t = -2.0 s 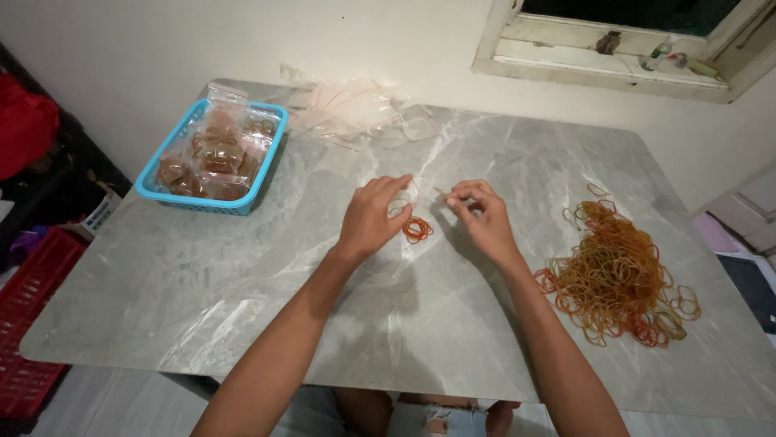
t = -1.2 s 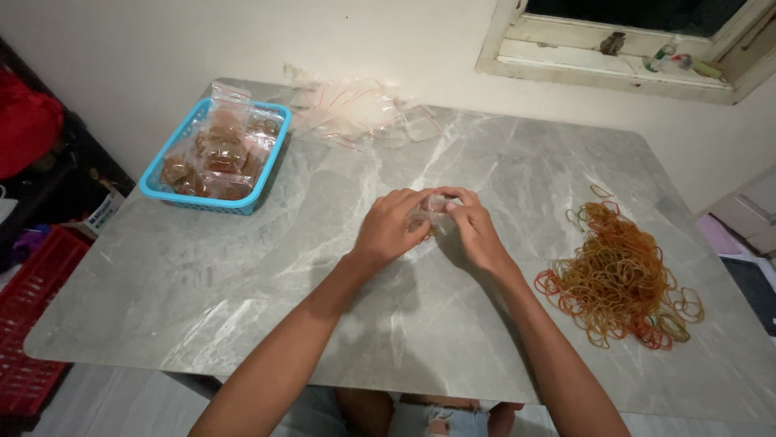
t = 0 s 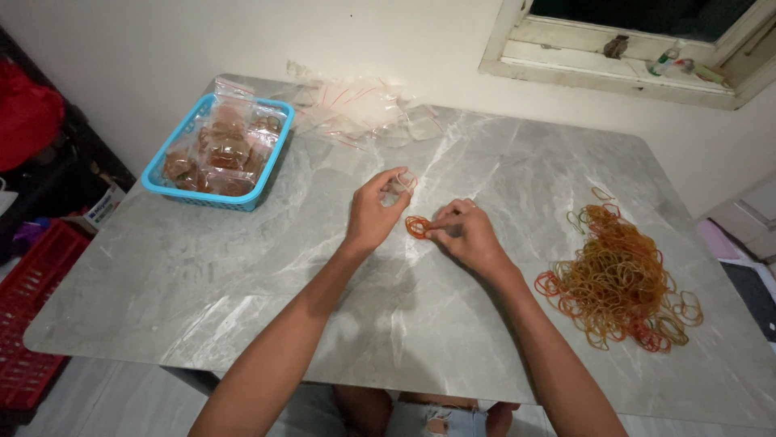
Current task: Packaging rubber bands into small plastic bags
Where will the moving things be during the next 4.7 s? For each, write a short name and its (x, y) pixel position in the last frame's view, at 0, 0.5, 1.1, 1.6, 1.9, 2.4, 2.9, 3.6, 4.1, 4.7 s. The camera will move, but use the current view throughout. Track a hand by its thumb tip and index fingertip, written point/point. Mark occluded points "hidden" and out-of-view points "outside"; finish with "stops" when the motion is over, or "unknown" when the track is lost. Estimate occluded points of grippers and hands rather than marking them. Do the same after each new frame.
small clear zip bag: (399, 185) (410, 197) (435, 218) (439, 221) (430, 213) (401, 188) (402, 189) (422, 211) (433, 220) (435, 218)
orange rubber band: (421, 227) (445, 202) (443, 216) hidden hidden hidden hidden hidden hidden hidden
left hand: (411, 196)/(407, 171) (415, 209)/(420, 181) (438, 231)/(447, 201) (441, 238)/(448, 207) (436, 225)/(440, 198) (416, 196)/(408, 176) (413, 201)/(408, 176) (428, 224)/(433, 196) (434, 230)/(445, 203) (435, 232)/(442, 204)
right hand: (427, 236)/(426, 228) (450, 207)/(452, 202) (439, 223)/(437, 232) (444, 228)/(443, 228) (445, 209)/(439, 212) (439, 236)/(434, 219) (442, 222)/(441, 217) (444, 213)/(443, 208) (438, 227)/(430, 226) (442, 221)/(444, 218)

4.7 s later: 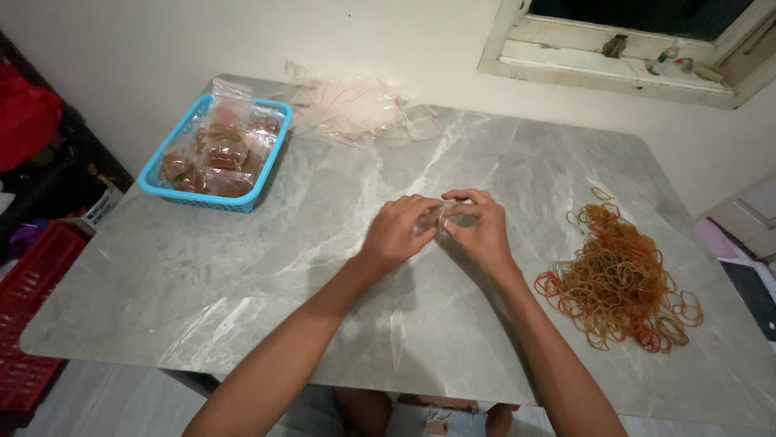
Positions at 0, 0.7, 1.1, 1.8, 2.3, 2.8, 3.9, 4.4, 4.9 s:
small clear zip bag: (433, 218) (424, 209) (423, 212) (429, 218) (433, 222) (425, 211) (429, 215) (434, 216) (410, 195)
left hand: (433, 233)/(440, 204) (429, 223)/(431, 196) (428, 224)/(435, 197) (430, 230)/(440, 203) (437, 233)/(446, 208) (427, 223)/(433, 195) (436, 226)/(441, 198) (437, 229)/(445, 202) (419, 209)/(418, 179)
right hand: (440, 221)/(442, 218) (445, 213)/(444, 191) (439, 211)/(437, 202) (436, 221)/(433, 217) (441, 225)/(436, 227) (451, 201)/(440, 217) (446, 208)/(432, 215) (453, 204)/(436, 223) (443, 224)/(439, 213)

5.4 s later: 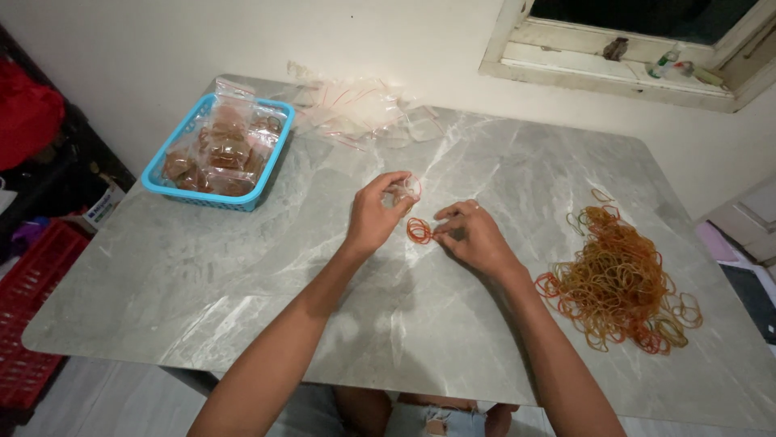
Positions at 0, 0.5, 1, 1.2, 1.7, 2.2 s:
small clear zip bag: (404, 189) (403, 193) (428, 214) (434, 218) (438, 217) (412, 195)
orange rubber band: (424, 232) (436, 212) (438, 215) hidden hidden hidden
left hand: (416, 202)/(410, 174) (413, 207)/(412, 177) (429, 227)/(438, 200) (432, 231)/(443, 205) (434, 233)/(445, 207) (420, 209)/(420, 182)
right hand: (437, 240)/(435, 234) (453, 212)/(454, 211) (446, 215)/(448, 213) (442, 223)/(442, 221) (440, 222)/(438, 238) (444, 221)/(441, 214)

